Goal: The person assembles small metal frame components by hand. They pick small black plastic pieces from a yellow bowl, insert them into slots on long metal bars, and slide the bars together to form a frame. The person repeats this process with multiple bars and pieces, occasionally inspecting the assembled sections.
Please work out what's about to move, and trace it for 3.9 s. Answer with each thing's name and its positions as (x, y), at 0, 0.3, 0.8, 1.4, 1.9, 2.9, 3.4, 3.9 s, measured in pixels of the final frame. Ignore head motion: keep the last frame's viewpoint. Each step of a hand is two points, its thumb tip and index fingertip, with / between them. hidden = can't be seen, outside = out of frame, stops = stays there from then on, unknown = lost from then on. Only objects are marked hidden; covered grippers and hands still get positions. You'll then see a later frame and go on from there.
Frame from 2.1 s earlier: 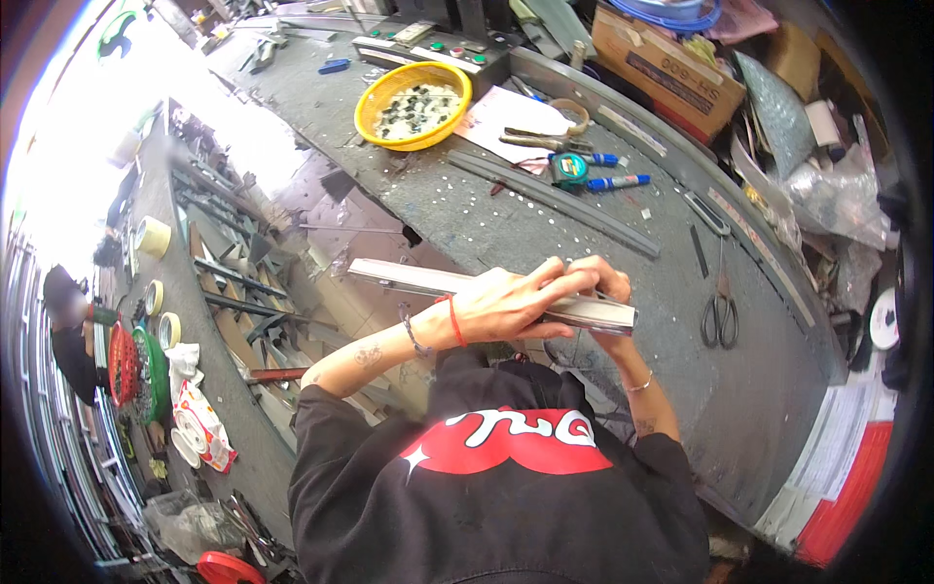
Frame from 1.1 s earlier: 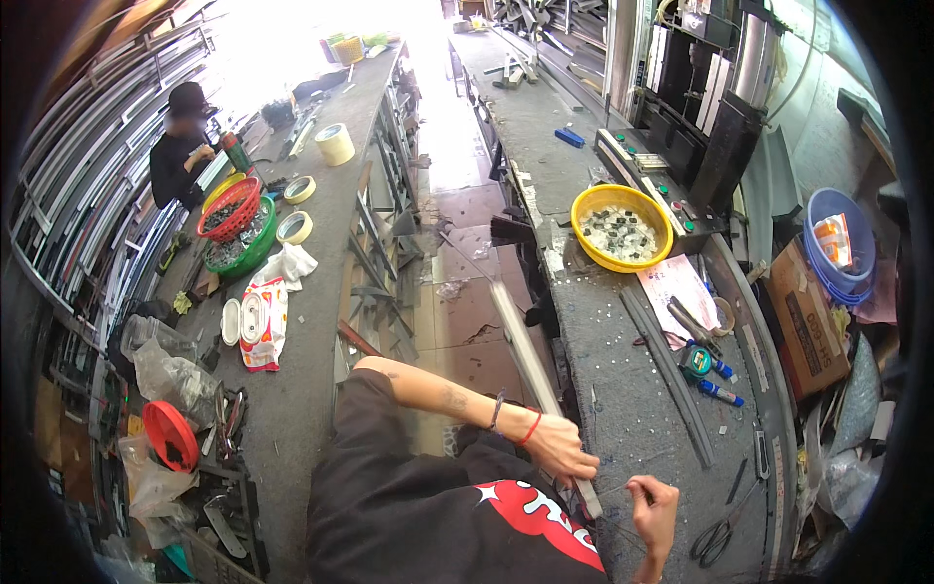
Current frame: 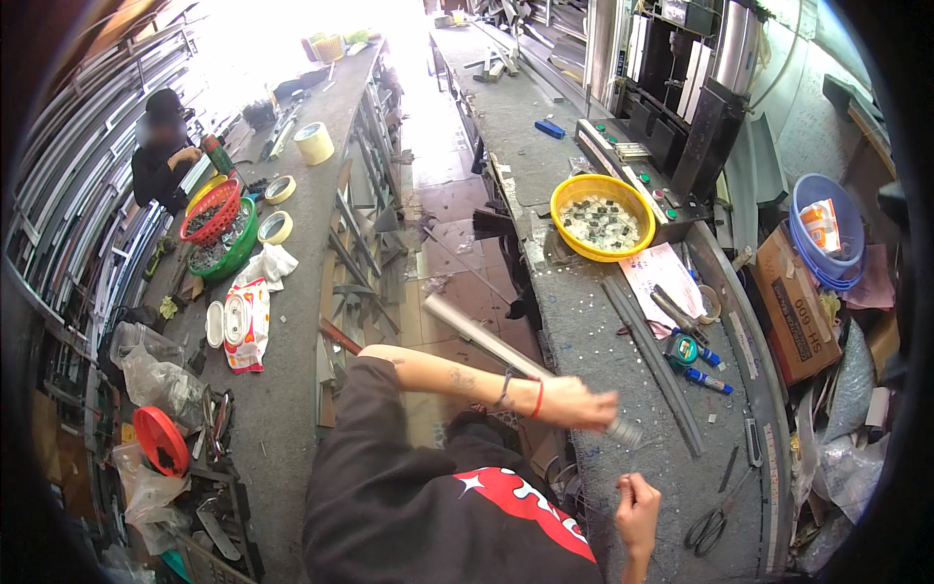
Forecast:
bundle of white metal bars: (533, 369) (559, 388) (563, 403) (556, 395) (572, 398) (594, 391) (586, 393) (586, 415)
left hand: (585, 435)/(594, 422) (602, 438)/(608, 417) (590, 456)/(605, 438) (576, 474)/(590, 460) (588, 457)/(603, 461) (609, 409)/(601, 400) (597, 415)/(595, 408) (583, 438)/(589, 434)
right hand: (628, 479)/(625, 485) (606, 486)/(607, 491) (591, 484)/(590, 482) (638, 478)/(635, 483) (638, 479)/(633, 483) (640, 462)/(632, 467) (577, 500)/(570, 507) (593, 476)/(591, 476)

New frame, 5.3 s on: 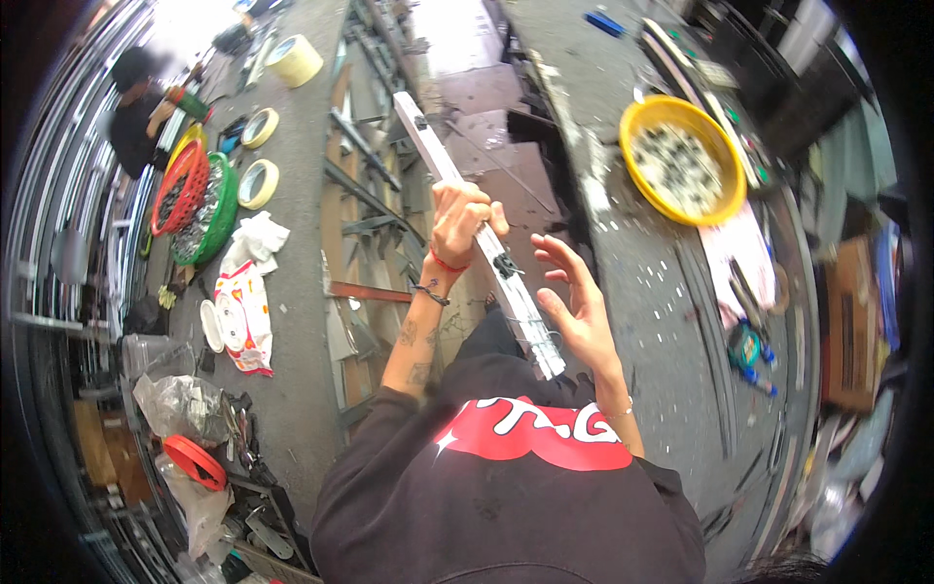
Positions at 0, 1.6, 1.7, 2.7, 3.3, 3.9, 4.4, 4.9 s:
bundle of white metal bars: (479, 234) (312, 2) (300, 7) hidden hidden hidden hidden hidden
long gray metal bar: (713, 352) (713, 352) (713, 352) (713, 352) (713, 352) (713, 352) (688, 354) (678, 344)
left hand: (497, 204)/(486, 217) (443, 249)/(444, 254) (444, 251)/(445, 257) (476, 280)/(477, 283) (453, 277)/(450, 281) (465, 281)/(459, 285) (493, 272)/(493, 273) (620, 288)/(638, 270)
right hand: (541, 295)/(548, 242) (303, 13)/(309, 22) (293, 21)/(303, 25) (510, 268)/(520, 267) (534, 287)/(543, 294) (625, 251)/(634, 248) (673, 321)/(678, 314) (675, 212)/(678, 217)

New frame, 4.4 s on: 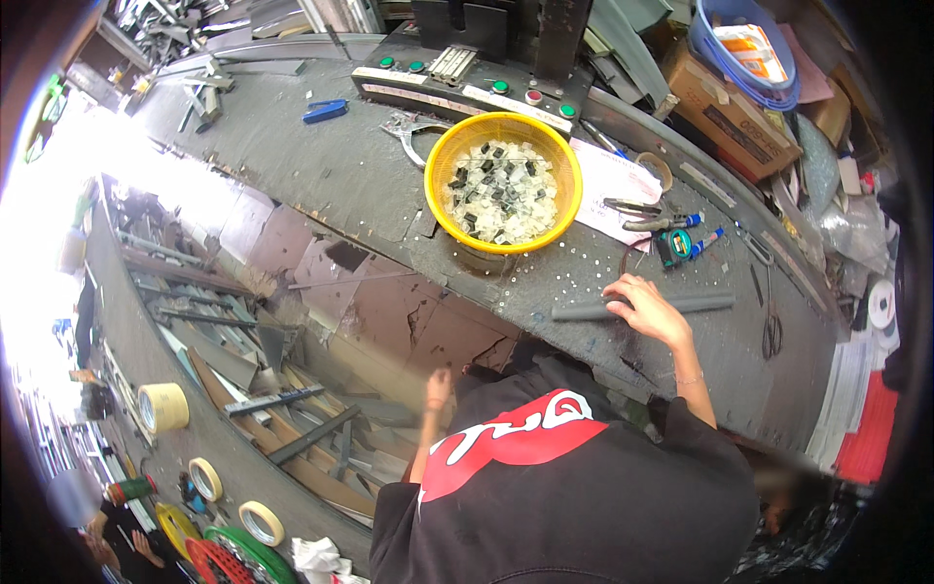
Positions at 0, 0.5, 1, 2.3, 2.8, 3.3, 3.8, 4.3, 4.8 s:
long gray metal bar: (645, 307) (636, 322) (636, 322) (636, 322) (636, 322) (636, 322) (636, 322) (623, 321) (661, 306)
left hand: (448, 373)/(448, 373) (553, 318)/(552, 296) (573, 323)/(565, 305) (596, 310)/(580, 293) (596, 307)/(579, 300) (580, 302)/(567, 303) (556, 295)/(537, 303) (625, 308)/(620, 296) (628, 322)/(619, 305)
right hand: (610, 297)/(608, 285) (532, 222)/(537, 219) (551, 177)/(546, 178) (532, 171)/(535, 168) (645, 279)/(635, 276) (650, 292)/(646, 295) (645, 306)/(641, 310) (664, 293)/(662, 293) (633, 329)/(623, 330)

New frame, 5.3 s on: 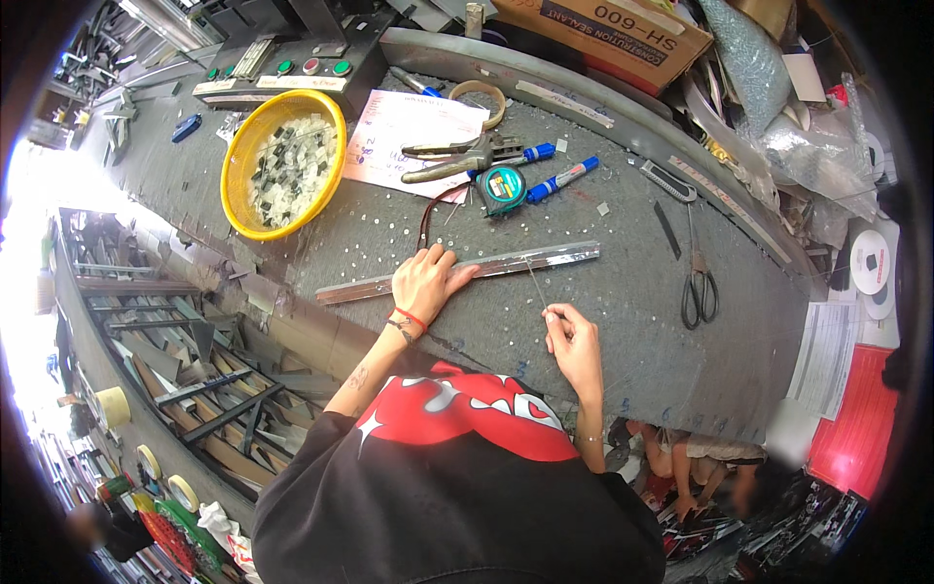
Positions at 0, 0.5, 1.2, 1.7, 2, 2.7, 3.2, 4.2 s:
long gray metal bar: (461, 272) (457, 276) (442, 277) (450, 291) (460, 296) (456, 291) (413, 305) (413, 299)
thin metal pin: (536, 285) (544, 294) (529, 301) (515, 307) (519, 286) (527, 300) hidden hidden
left hand: (474, 268)/(448, 268) (472, 284)/(450, 276) (409, 279)/(414, 260) (403, 287)/(419, 286) (414, 291)/(415, 284) (424, 296)/(412, 287) (451, 299)/(430, 296) (460, 306)/(439, 286)
right hand: (550, 316)/(545, 316) (556, 324)/(555, 321) (644, 354)/(643, 352) (658, 349)/(661, 358) (659, 347)/(662, 352) (663, 349)/(661, 354) (663, 346)/(664, 341) (684, 331)/(685, 328)

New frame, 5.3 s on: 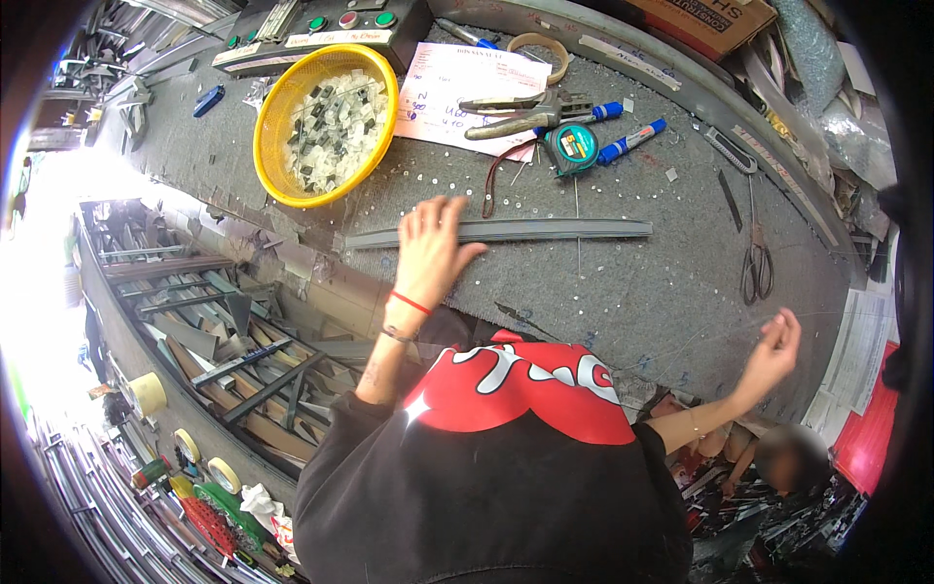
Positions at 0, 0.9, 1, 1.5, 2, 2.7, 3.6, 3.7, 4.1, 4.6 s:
long gray metal bar: (501, 232) (582, 273) (584, 281) (591, 309) (598, 315) (586, 315) (553, 352) (569, 312) (520, 227) (527, 220)
thin metal pin: (576, 219) hidden hidden hidden hidden hidden hidden hidden (591, 252) (604, 231)
thin metal pin: hidden (792, 293) (797, 297) (807, 321) (804, 329) (812, 272) (798, 390) hidden hidden hidden
left hand: (483, 243)/(468, 206) (468, 319)/(472, 250) (470, 330)/(483, 252) (477, 322)/(510, 279) (493, 319)/(517, 298) (521, 279)/(481, 326) (447, 241)/(402, 341) (437, 237)/(418, 268) (399, 238)/(401, 212) (525, 285)/(536, 260)
right hand: (778, 315)/(779, 308) (791, 275)/(771, 240) (793, 281)/(777, 246) (801, 296)/(792, 264) (806, 308)/(797, 273) (812, 339)/(806, 303) (768, 387)/(777, 376) (772, 350)/(771, 337) (709, 318)/(700, 308) (662, 355)/(670, 345)

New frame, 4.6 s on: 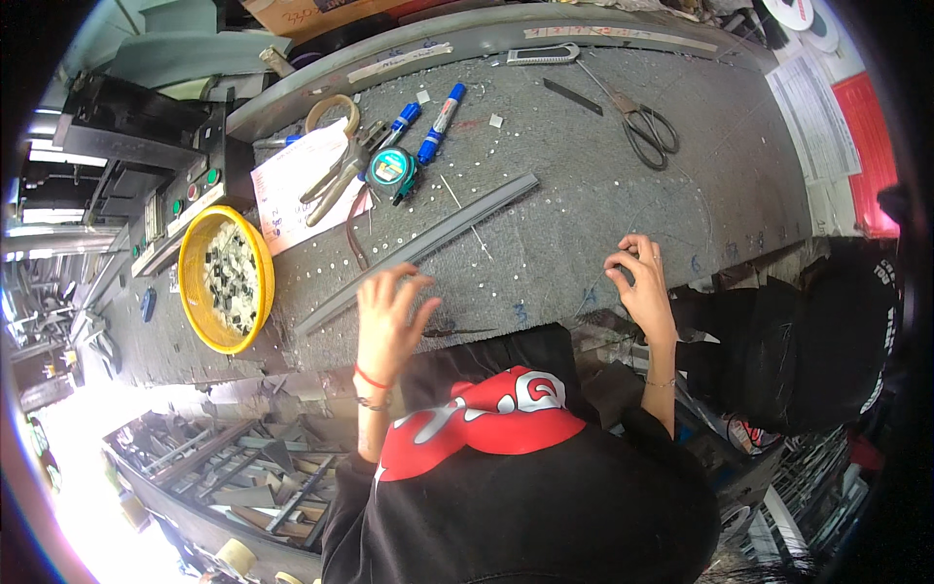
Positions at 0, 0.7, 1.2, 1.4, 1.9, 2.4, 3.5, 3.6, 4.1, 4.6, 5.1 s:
long gray metal bar: (417, 251) (417, 251) (417, 251) (417, 251) (417, 251) (417, 251) (423, 246) (427, 251) (423, 253) (425, 257) (423, 219)
thin metal pin: (466, 216) (466, 216) (466, 216) (466, 216) (466, 216) (466, 216) (478, 200) (503, 213) (497, 198) (492, 181) (486, 164)
thin metal pin: hidden (539, 369) (451, 343) (479, 344) (503, 264) (233, 283) hidden hidden hidden hidden hidden
left hand: (431, 305)/(422, 281) (484, 379)/(479, 391) (417, 362)/(429, 367) (437, 335)/(446, 336) (493, 277)/(480, 281) (243, 308)/(241, 304) (356, 302)/(337, 284) (357, 307)/(347, 295) (370, 315)/(351, 297) (366, 309)/(355, 306) (359, 304)/(351, 285)
right hand: (612, 275)/(612, 262) (591, 360)/(592, 357) (626, 319)/(622, 310) (613, 252)/(605, 247) (530, 263)/(526, 267) (591, 206)/(592, 189) (375, 312)/(372, 310) (377, 311)/(374, 313) (378, 309)/(374, 316) (375, 314)/(373, 322) (377, 307)/(372, 308)

